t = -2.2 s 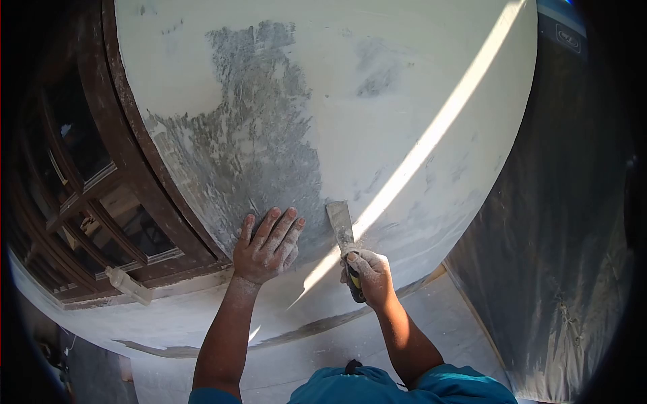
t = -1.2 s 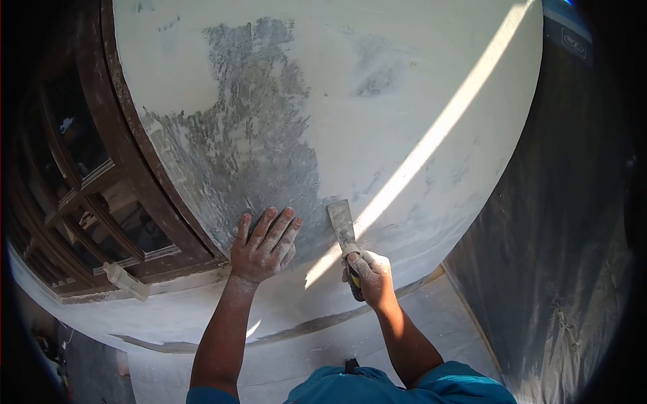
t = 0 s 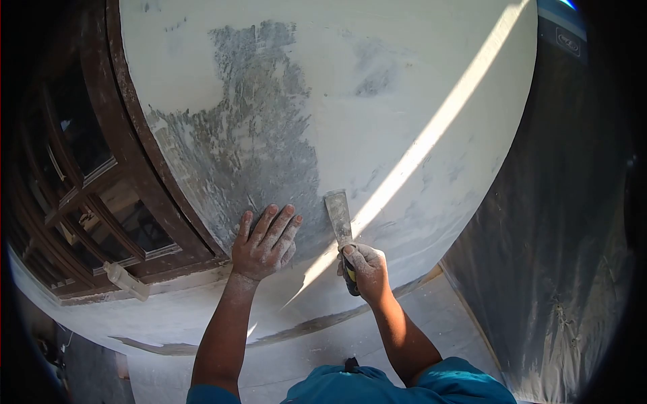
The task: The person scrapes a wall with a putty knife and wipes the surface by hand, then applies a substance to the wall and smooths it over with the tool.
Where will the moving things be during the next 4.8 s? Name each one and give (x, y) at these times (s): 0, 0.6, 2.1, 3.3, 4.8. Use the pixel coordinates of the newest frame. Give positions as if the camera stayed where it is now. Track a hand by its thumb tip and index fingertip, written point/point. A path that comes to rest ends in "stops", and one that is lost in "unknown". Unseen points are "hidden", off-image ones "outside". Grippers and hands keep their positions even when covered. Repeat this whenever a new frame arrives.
left hand: (290, 236)/(297, 217) (331, 268)/(326, 252) (344, 246)/(346, 252) (351, 248)/(358, 258) (348, 242)/(353, 248)
right hand: (346, 249)/(340, 260) (342, 243)/(336, 255) (368, 171)/(363, 146) stops

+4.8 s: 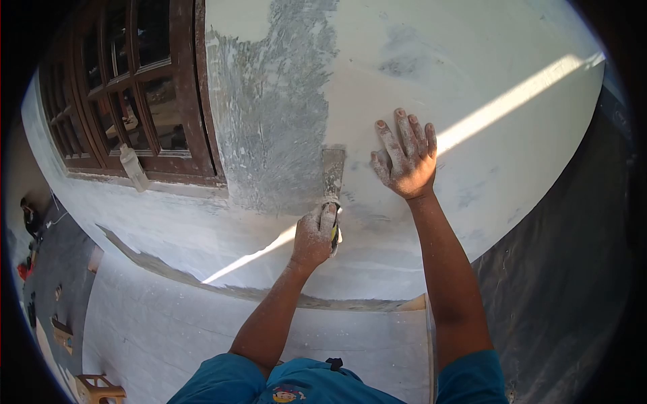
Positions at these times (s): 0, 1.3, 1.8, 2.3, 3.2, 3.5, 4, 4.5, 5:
metal putty knife with black and yellow handle: (331, 198) (327, 194) (328, 201) (332, 190) (334, 189) (331, 188) (335, 188) (331, 187) (325, 184)
left hand: (333, 209)/(337, 220) (329, 202)/(331, 216) (331, 204)/(333, 219) (332, 204)/(333, 219) (335, 198)/(340, 213) (332, 202)/(334, 207) (333, 200)/(330, 210) (281, 155)/(313, 135) (283, 163)/(311, 136)

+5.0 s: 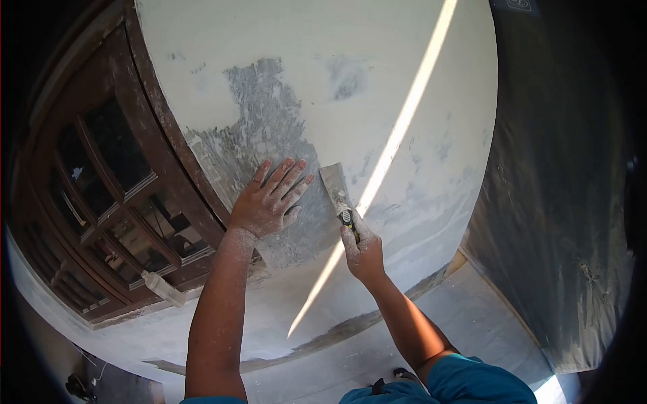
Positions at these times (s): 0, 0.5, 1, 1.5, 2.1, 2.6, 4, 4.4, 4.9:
metal putty knife with black and yellow handle: (342, 206) (344, 214) (344, 208) (345, 198) (348, 194) (345, 210) (344, 200) (344, 196) (349, 205)
right hand: (344, 227)/(352, 206) (345, 230)/(352, 209) (345, 229)/(349, 210) (350, 219)/(351, 202) (353, 216)/(352, 199) (348, 224)/(351, 204) (348, 220)/(351, 202) stops

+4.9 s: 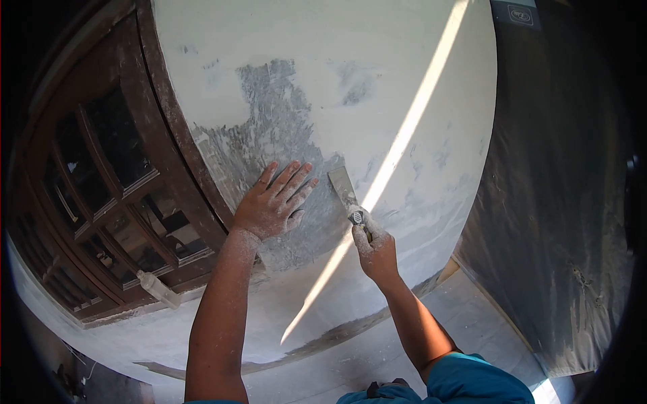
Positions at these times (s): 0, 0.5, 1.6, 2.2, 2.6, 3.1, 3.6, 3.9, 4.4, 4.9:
metal putty knife with black and yellow handle: (353, 209) (352, 197) (346, 206) (346, 195) (352, 188) (352, 186) (351, 197) (350, 192) (353, 200) (351, 198)
right hand: (356, 224)/(358, 204) (357, 217)/(357, 199) (353, 220)/(350, 208) (367, 133)/(357, 117) (367, 137)/(353, 124) stops

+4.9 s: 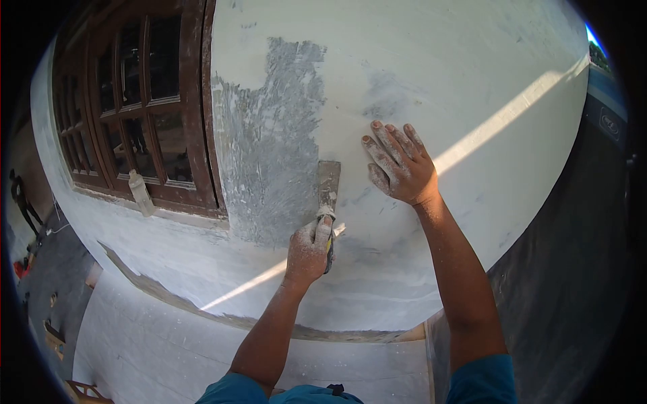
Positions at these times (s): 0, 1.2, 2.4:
metal putty knife with black and yellow handle: (327, 211) (328, 201) (322, 198)
left hand: (327, 218)/(331, 239) (328, 207)/(332, 228) (325, 204)/(327, 225)

